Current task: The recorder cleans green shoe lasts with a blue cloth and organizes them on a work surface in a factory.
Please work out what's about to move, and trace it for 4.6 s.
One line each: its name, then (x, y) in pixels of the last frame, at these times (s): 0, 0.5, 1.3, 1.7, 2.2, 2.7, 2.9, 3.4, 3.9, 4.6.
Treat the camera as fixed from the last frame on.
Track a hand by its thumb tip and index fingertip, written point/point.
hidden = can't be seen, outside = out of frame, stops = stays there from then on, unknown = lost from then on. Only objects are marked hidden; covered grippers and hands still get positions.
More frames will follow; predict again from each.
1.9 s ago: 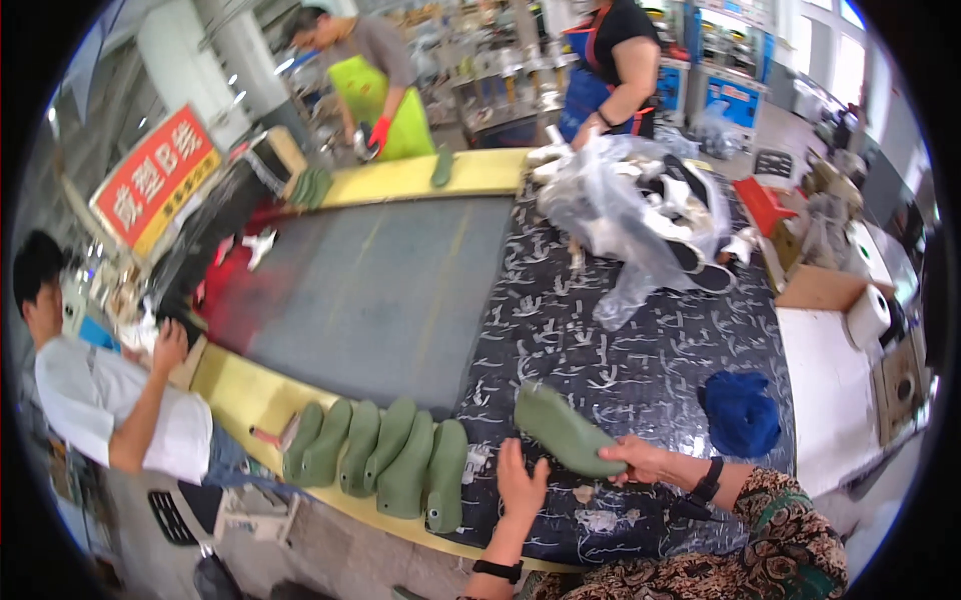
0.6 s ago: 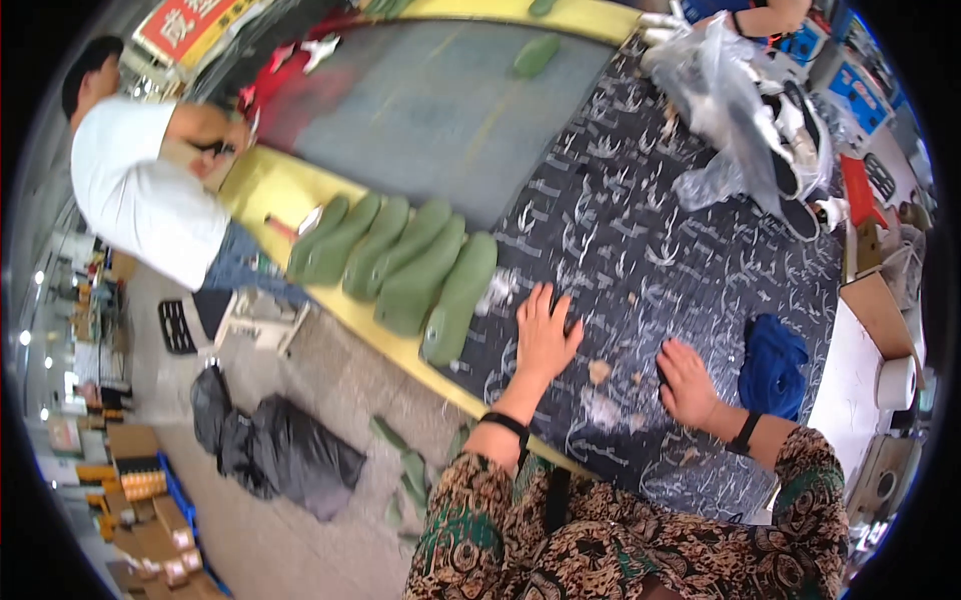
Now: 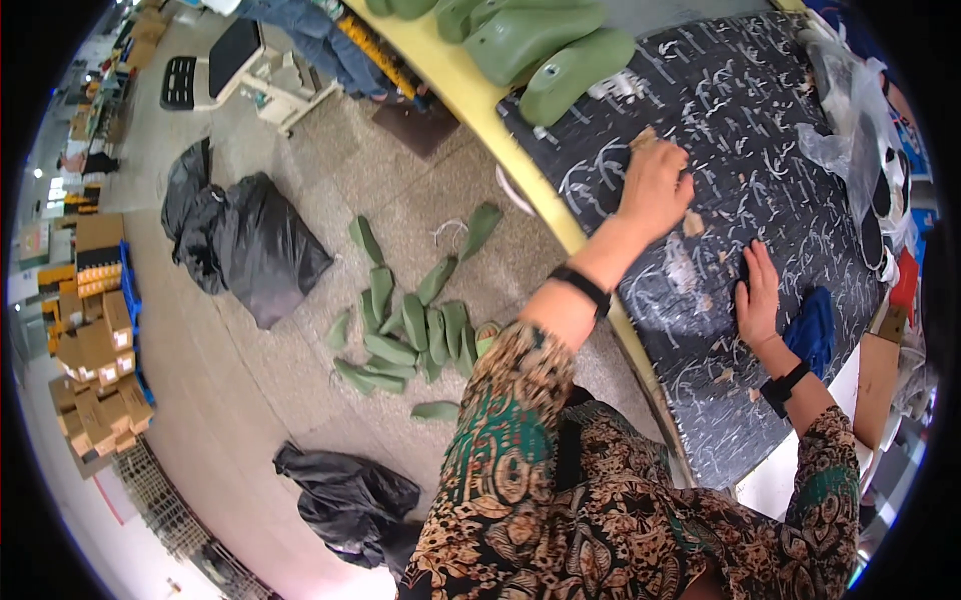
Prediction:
green shoe last: hidden hidden (486, 237) (509, 262) (515, 303) (471, 355) (483, 377) (707, 339) (733, 321) (720, 291)
green shoe last: (437, 334) (437, 334) (437, 334) (442, 327) (443, 327) (404, 357) (402, 372) (598, 325) (711, 236) (711, 236)
blue cloth: (812, 330) (812, 330) (812, 330) (812, 330) (812, 330) (812, 330) (812, 330) (812, 330) (812, 330) (793, 279)
left hand: (688, 182)/(684, 157) (423, 398)/(417, 389) (442, 332)/(456, 335) (441, 328)/(453, 334) (440, 332)/(446, 332) (413, 367)/(413, 360) (408, 387)/(408, 372) (578, 331)/(576, 302) (701, 311)/(704, 253) (708, 306)/(712, 263)
right hand: (746, 284)/(749, 249) (713, 260)/(714, 234) (500, 231)/(479, 208) (517, 267)/(513, 251) (510, 308)/(524, 294) (456, 353)/(474, 332) (466, 372)/(488, 340) (699, 330)/(730, 319) (787, 332)/(795, 319) (758, 305)/(774, 285)

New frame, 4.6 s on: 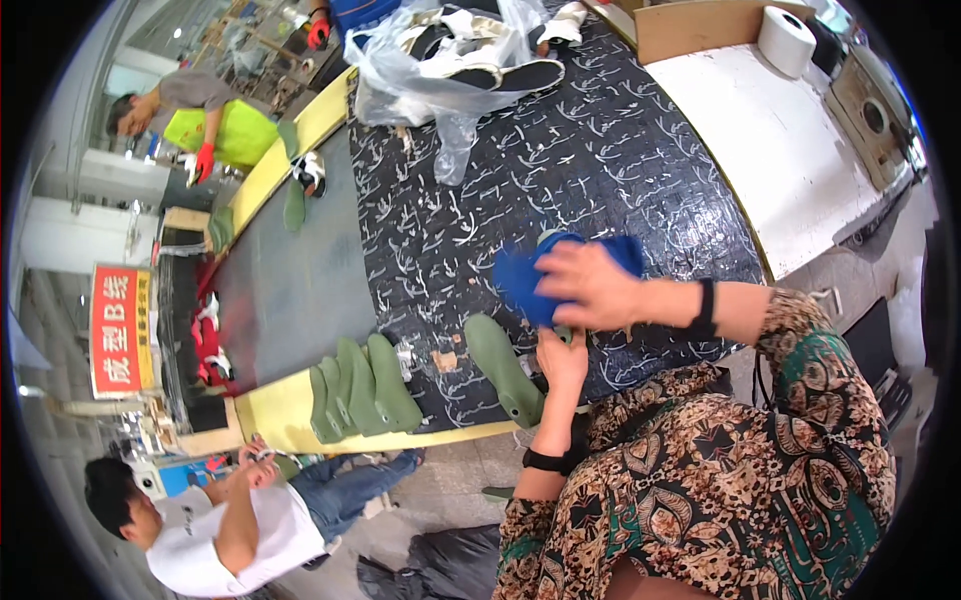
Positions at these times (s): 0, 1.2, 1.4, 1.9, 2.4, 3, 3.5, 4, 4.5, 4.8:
green shoe last: (562, 322) (556, 303) (536, 324) (566, 278) (565, 304) stops
green shoe last: (502, 367) (502, 367) (502, 367) (502, 367) (507, 368) (496, 354) (503, 352) (466, 338) (466, 356) (466, 356)
blue cloth: (541, 277) (561, 251) (515, 275) (620, 223) (629, 216) (454, 312) (493, 306) (615, 178) (620, 188) (620, 188)
green shoe last: (362, 390) (362, 390) (362, 390) (362, 390) (362, 390) (362, 390) (362, 390) (362, 390) (362, 390) (372, 371)
left hand: (578, 327)/(546, 314) (531, 328)/(553, 311) (505, 322)/(517, 305) (584, 309)/(553, 309) (523, 383)/(481, 380) (527, 370)/(506, 368) (541, 372)/(511, 369) (497, 352)/(474, 352) (379, 414)/(366, 433) (393, 391)/(378, 414)
right hand: (563, 313)/(551, 288) (536, 241)/(532, 242) (526, 288)/(526, 278) (621, 228)/(625, 214) (627, 255)/(632, 242) (493, 336)/(494, 320) (469, 298)/(468, 283) (643, 165)/(647, 140) (661, 216)/(657, 175) (682, 217)/(678, 177)

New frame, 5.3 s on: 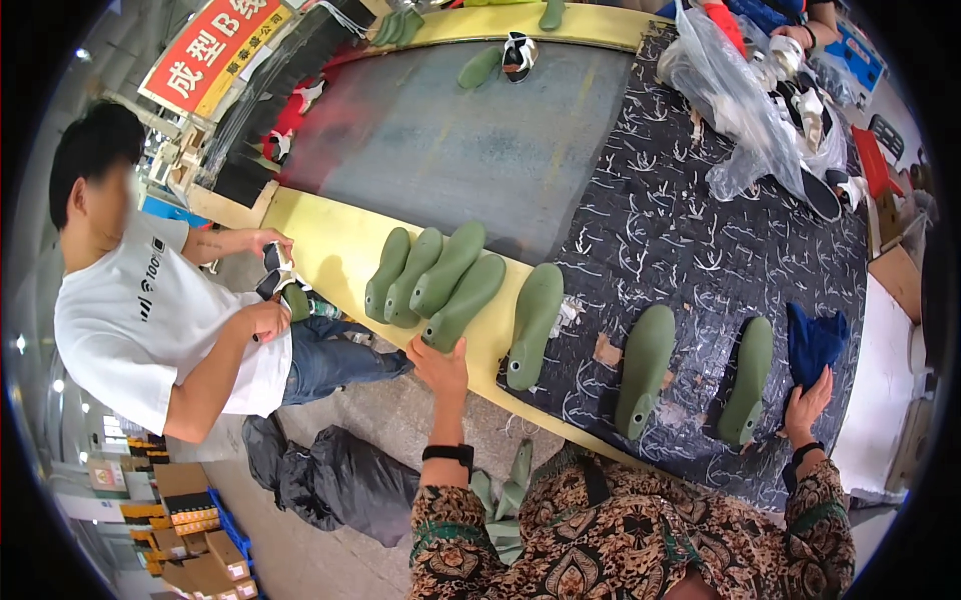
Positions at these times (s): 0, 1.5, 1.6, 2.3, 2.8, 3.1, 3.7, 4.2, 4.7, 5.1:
green shoe last: (748, 378) (748, 378) (748, 378) (711, 369) (592, 359) stops
green shoe last: (646, 367) (666, 342) (700, 336) (689, 328) (548, 336) stops
left hand: (460, 342)/(420, 336) (645, 385)/(654, 364) (705, 388)/(691, 371) (681, 381)/(663, 365) (576, 383)/(550, 370) (579, 377)/(553, 361) stops
right hand: (805, 387)/(828, 365) (791, 373)/(818, 349) stops

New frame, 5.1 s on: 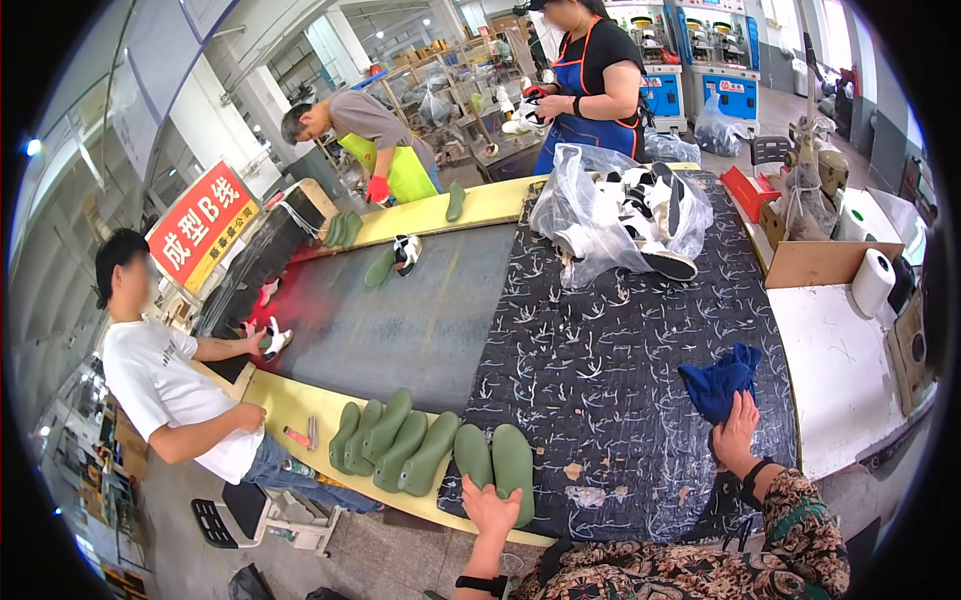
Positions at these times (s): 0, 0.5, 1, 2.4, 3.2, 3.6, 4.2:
green shoe last: (514, 471) (514, 470) (514, 470) hidden (522, 475) (523, 479) (540, 498)
green shoe last: (473, 457) (473, 457) (474, 457) hidden (491, 456) (505, 453) (503, 454)
right hand: (725, 426)/(740, 392) (725, 425)/(740, 391) (725, 425)/(740, 391) (725, 425)/(740, 391) (728, 417)/(741, 384) (568, 428)/(579, 419) (575, 457)/(577, 461)

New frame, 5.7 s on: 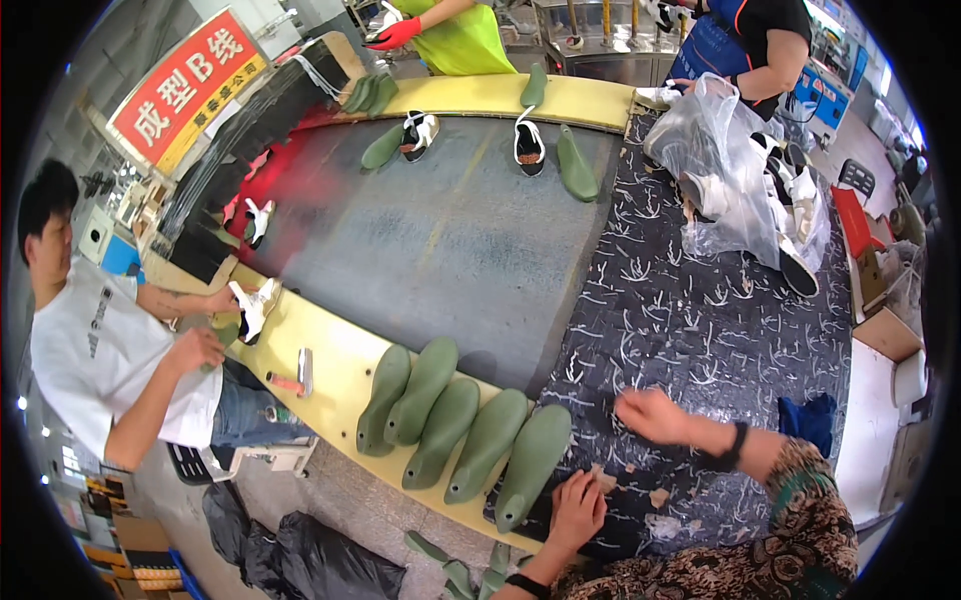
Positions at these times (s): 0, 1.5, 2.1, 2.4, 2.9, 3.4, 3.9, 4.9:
blue cloth: (808, 420) (808, 420) (808, 420) (808, 420) (808, 420) (808, 420) (805, 413) (720, 413)
green shoe last: hidden (469, 579) (502, 553) (534, 560) outside (693, 559) (722, 493) (723, 478)
green shoe last: hidden outside (494, 578) outside outside outside (684, 518) (684, 518)
left hand: (600, 496)/(599, 483) outside (515, 575)/(498, 580) (532, 590)/(525, 591) outside (614, 589)/(597, 559) (719, 516)/(700, 489) (704, 520)/(691, 486)
right hand: (620, 411)/(626, 415) (547, 580)/(532, 575) (528, 537)/(524, 531) (561, 550)/(571, 541) outside/(578, 585) (703, 561)/(714, 543) (781, 439)/(798, 406) (720, 385)/(723, 382)

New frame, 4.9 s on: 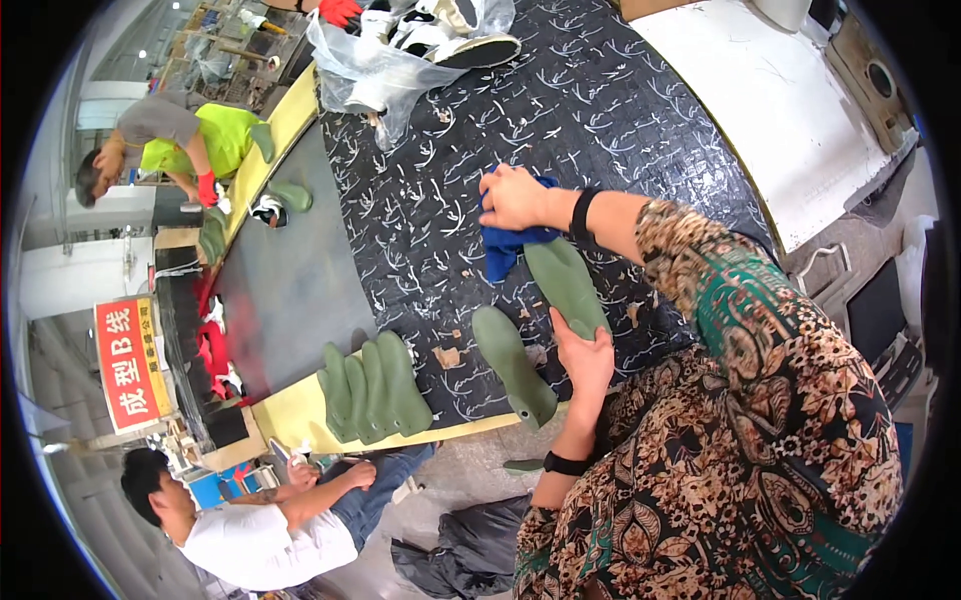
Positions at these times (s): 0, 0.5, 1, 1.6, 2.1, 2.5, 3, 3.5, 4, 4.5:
blue cloth: (510, 237) (536, 262) (565, 304) (592, 296) (497, 336) (467, 298) (483, 352) (479, 337) (559, 412) (660, 191)
green shoe last: (565, 285) (575, 309) (544, 324) (549, 305) (549, 305) (549, 305) (549, 305) (549, 305) (549, 305) (543, 289)
green shoe last: (512, 364) (512, 364) (512, 364) (512, 364) (524, 383) (510, 349) (524, 349) (489, 375) (449, 357) (445, 382)
left hand: (598, 327)/(550, 310) (579, 324)/(550, 307) (516, 317)/(529, 300) (556, 349)/(506, 342) (552, 380)/(524, 383) (559, 367)/(534, 375) (562, 366)/(538, 373) (481, 394)/(492, 367) (455, 373)/(453, 366) (581, 301)/(534, 285)
right hand: (487, 218)/(497, 209) (544, 282)/(527, 259) (579, 326)/(563, 302) (611, 294)/(582, 276) (487, 368)/(483, 347) (444, 309)/(443, 290) (481, 339)/(471, 324) (459, 321)/(458, 325) (569, 384)/(550, 369) (575, 224)/(562, 185)

